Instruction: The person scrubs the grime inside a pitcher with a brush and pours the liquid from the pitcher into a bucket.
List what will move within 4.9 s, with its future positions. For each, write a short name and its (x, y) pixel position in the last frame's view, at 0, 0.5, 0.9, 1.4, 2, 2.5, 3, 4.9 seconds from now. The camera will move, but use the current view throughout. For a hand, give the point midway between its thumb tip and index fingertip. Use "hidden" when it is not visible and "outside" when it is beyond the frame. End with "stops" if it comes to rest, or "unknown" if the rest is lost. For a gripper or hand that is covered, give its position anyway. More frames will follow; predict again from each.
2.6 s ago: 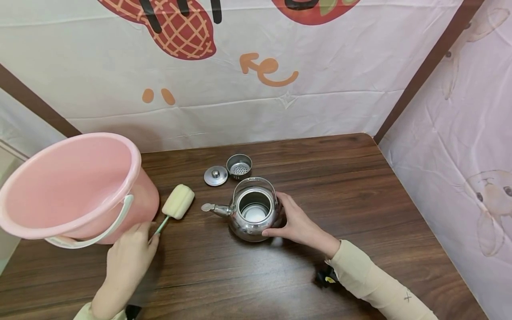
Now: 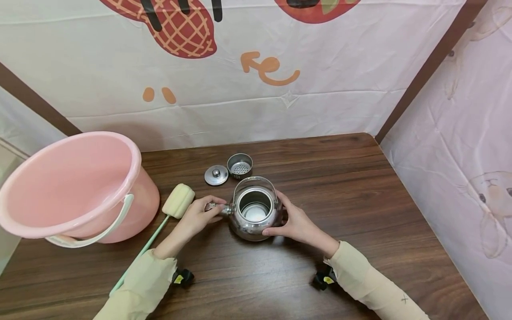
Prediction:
stainless steel kettle: (254, 212) (253, 210) (252, 201) (247, 188) (237, 175) (223, 162) (204, 149) (103, 110)
left hand: (214, 206) (211, 203) (208, 194) (204, 181) (191, 168) (172, 154) (153, 141) unknown
right hand: (259, 210) (258, 208) (258, 198) (255, 185) (245, 171) (231, 157) (220, 130) (114, 88)

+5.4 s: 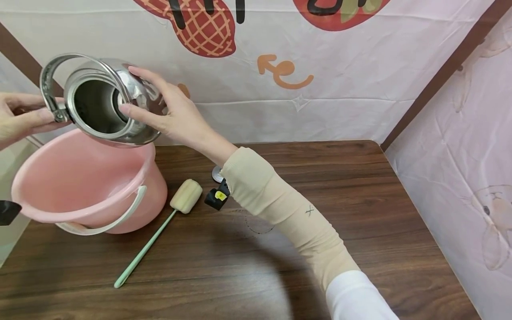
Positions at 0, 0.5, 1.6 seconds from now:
stainless steel kettle: (111, 102) (100, 107) (85, 115)
left hand: (50, 106) (29, 122) (41, 136)
right hand: (119, 90) (116, 111) (111, 119)

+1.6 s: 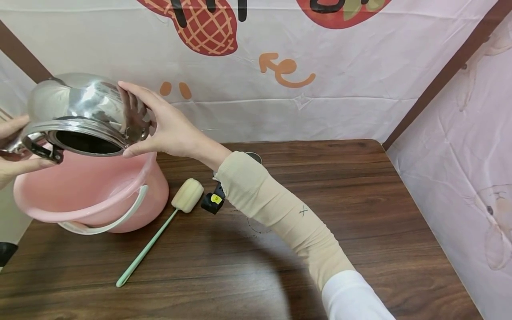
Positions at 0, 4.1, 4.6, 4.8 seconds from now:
stainless steel kettle: (86, 115) (66, 130) (67, 126) (71, 124)
right hand: (112, 119) (106, 131) (109, 125) (115, 127)

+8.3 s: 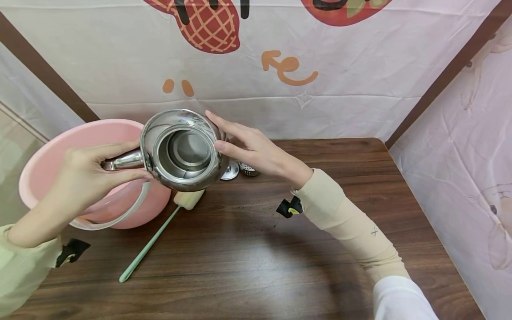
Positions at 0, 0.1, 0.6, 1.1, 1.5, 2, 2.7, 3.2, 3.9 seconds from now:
stainless steel kettle: (185, 151) (187, 152) (195, 154) (204, 158) (210, 162) (219, 169) (232, 178) (241, 184) (252, 192)
left hand: (139, 166) (142, 166) (150, 164) (159, 164) (168, 168) (178, 174) (192, 179) (201, 183) (213, 189)
right hand: (201, 129) (204, 129) (209, 149) (217, 153) (222, 159) (229, 165) (239, 173) (248, 179) (259, 187)

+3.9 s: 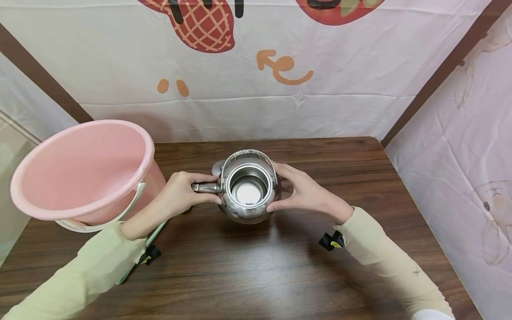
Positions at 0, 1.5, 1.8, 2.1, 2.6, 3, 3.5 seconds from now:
stainless steel kettle: (248, 191) (266, 208) (267, 209) (268, 211) stops
left hand: (209, 189) (230, 205) (232, 207) (233, 208) stops
right hand: (255, 187) (274, 199) (275, 201) stops

